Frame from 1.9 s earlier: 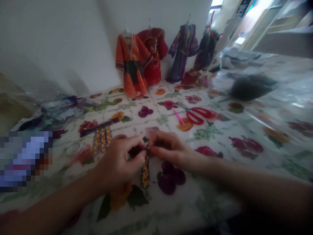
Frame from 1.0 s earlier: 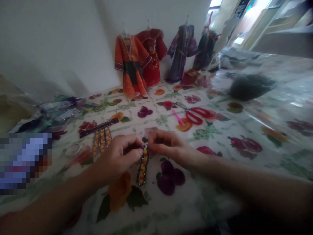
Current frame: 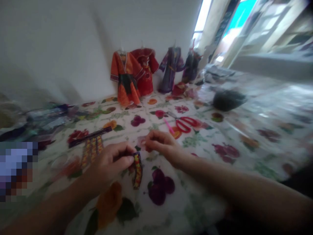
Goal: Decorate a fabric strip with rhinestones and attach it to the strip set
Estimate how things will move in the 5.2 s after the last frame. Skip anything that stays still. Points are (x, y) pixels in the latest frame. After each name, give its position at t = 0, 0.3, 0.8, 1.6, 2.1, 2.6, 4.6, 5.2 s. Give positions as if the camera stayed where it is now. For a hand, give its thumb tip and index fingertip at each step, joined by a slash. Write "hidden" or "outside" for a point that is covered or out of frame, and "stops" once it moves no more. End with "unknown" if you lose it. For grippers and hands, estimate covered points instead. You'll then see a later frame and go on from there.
yellow patterned fabric strip with rhinestones: (138, 171) (139, 171) (143, 178) (120, 139) (130, 147) (130, 146) (132, 156) (125, 145)
purple band with three patterned strips (strip set): (92, 144) (92, 144) (92, 144) (92, 144) (92, 144) hidden hidden (116, 135)
left hand: (133, 158)/(135, 162) (137, 157)/(138, 163) (144, 175)/(144, 177) (120, 136)/(122, 136) (117, 137)/(124, 130) unknown
right hand: (145, 144)/(148, 145) (152, 128)/(156, 130) (171, 106)/(172, 107) (121, 139)/(117, 132) (125, 150)/(129, 151) (126, 147)/(131, 151) (121, 148)/(124, 153) (119, 146)/(121, 154)

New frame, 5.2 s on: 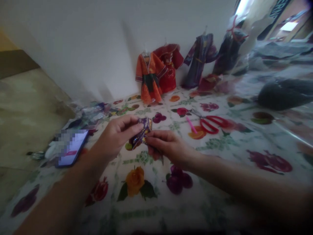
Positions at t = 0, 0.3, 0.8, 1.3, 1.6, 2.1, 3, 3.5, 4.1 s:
yellow patterned fabric strip with rhinestones: (149, 139) (148, 134) (146, 138) (153, 126) (163, 114) (157, 140) (148, 177) (148, 178) (147, 181)
purple band with three patterned strips (strip set): (142, 131) (143, 131) (139, 125) (141, 128) (142, 122) (140, 133) (157, 155) (158, 155) (157, 157)
left hand: (144, 125)/(142, 128) (145, 127)/(144, 128) (140, 122)/(138, 121) (131, 121)/(137, 114) (134, 122)/(142, 111) (132, 122)/(128, 126) (156, 143)/(155, 149) (153, 148)/(154, 150) (155, 152)/(157, 152)
right hand: (144, 140)/(146, 146) (146, 135)/(148, 142) (147, 136)/(149, 144) (155, 123)/(157, 132) (166, 112)/(169, 120) (162, 135)/(151, 121) (163, 148)/(161, 148) (162, 146)/(163, 147) (160, 151)/(163, 155)

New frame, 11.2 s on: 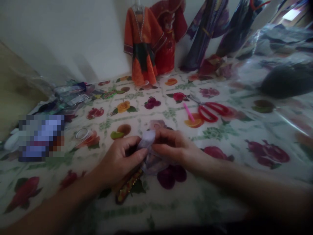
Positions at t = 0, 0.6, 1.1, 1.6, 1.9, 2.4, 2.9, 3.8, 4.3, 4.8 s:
yellow patterned fabric strip with rhinestones: (130, 184) (129, 185) (129, 186) (127, 187) (130, 192) (142, 183) (149, 165) (161, 167) (147, 162) (141, 170)
purple band with three patterned strips (strip set): (151, 153) (151, 153) (152, 154) (150, 155) (155, 166) (160, 151) (166, 137) (171, 139) (167, 139) (168, 147)
left hand: (149, 149)/(148, 154) (149, 150)/(150, 154) (148, 151)/(151, 152) (149, 151)/(147, 158) (153, 153)/(150, 162) (157, 140)/(156, 150) (160, 124)/(159, 123) (164, 117)/(165, 128) (162, 128)/(162, 134) (166, 125)/(161, 135)
right hand: (150, 146)/(149, 146) (150, 144)/(149, 148) (150, 145)/(148, 147) (154, 138)/(151, 141) (154, 143)/(154, 143) (168, 136)/(170, 135) (178, 122)/(179, 122) (181, 121)/(183, 122) (179, 124)/(173, 114) (177, 129)/(173, 133)

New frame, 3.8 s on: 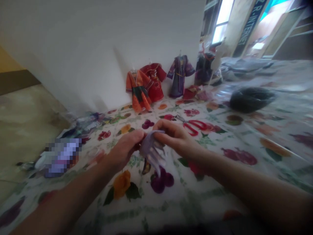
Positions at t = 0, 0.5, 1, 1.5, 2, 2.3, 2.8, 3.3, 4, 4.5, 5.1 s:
yellow patterned fabric strip with rhinestones: (146, 166) (138, 162) (133, 168) (136, 160) (135, 159) (135, 160) (138, 159) (138, 159) (137, 159) hidden hidden
purple band with three patterned strips (strip set): (151, 146) (149, 147) (150, 152) (150, 150) (148, 150) stops
left hand: (146, 133)/(150, 141) (146, 140)/(147, 144) (149, 138)/(147, 145) (153, 145)/(154, 145) (151, 146)/(152, 146) (152, 144)/(154, 146) (151, 145)/(154, 147) (154, 144)/(155, 146) (152, 145)/(154, 147) stops
right hand: (153, 134)/(156, 135) (155, 137)/(152, 131) (151, 139)/(152, 142) (151, 141)/(153, 145) (151, 142)/(151, 146) (152, 143)/(152, 147) (153, 143)/(154, 146) stops

